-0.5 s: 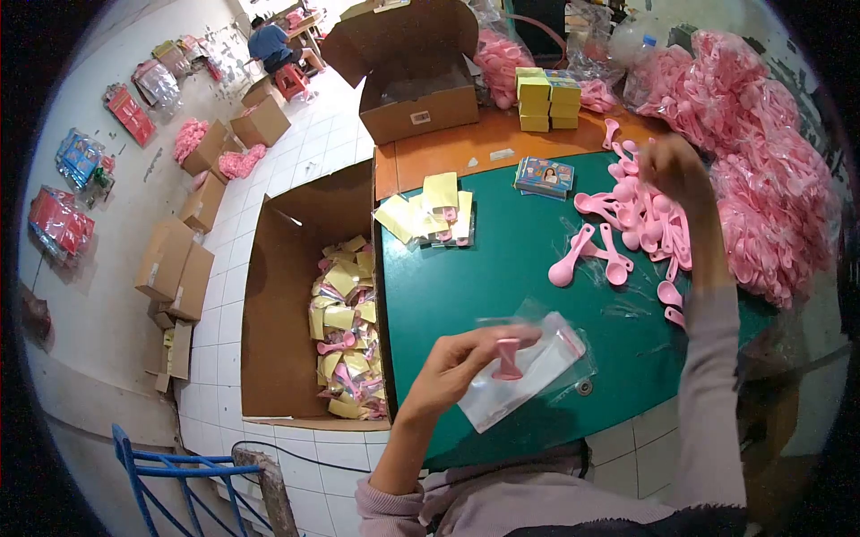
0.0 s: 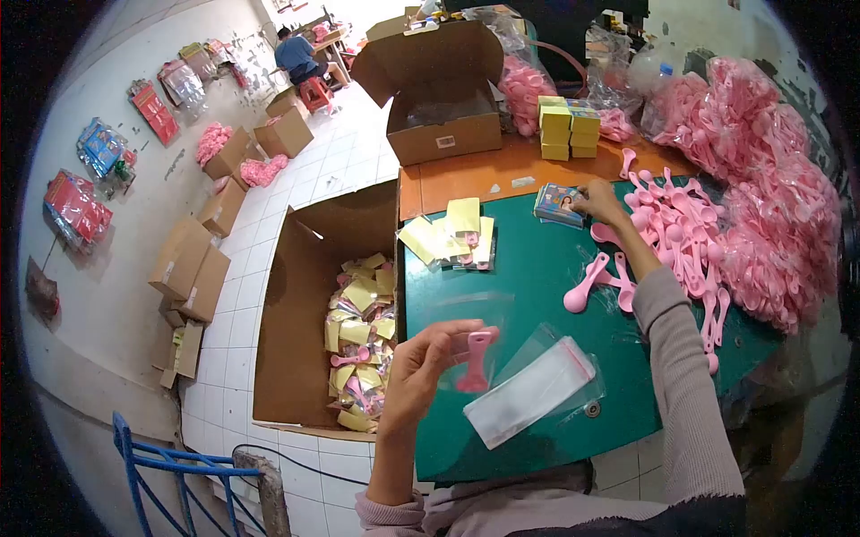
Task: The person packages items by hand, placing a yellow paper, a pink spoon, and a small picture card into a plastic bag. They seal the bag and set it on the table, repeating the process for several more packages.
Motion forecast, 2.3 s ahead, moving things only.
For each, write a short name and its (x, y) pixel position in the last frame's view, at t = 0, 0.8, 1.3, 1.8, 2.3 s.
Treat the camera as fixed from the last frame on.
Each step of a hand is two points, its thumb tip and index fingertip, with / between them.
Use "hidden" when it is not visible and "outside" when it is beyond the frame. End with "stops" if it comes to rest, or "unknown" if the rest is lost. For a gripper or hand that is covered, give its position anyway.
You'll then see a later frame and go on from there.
clear plastic bag with pink spoon: (474, 352) (504, 344) stops
small picture card: (560, 201) (543, 263) (547, 257) (542, 303) (528, 318)
left hand: (445, 333)/(476, 326) (506, 302)/(522, 308) (508, 301)/(521, 307) (514, 316)/(517, 326) (510, 316)/(517, 299)
right hand: (572, 205)/(577, 191) (563, 238)/(559, 228) (568, 241)/(564, 230) (555, 290)/(555, 273) (544, 319)/(545, 300)

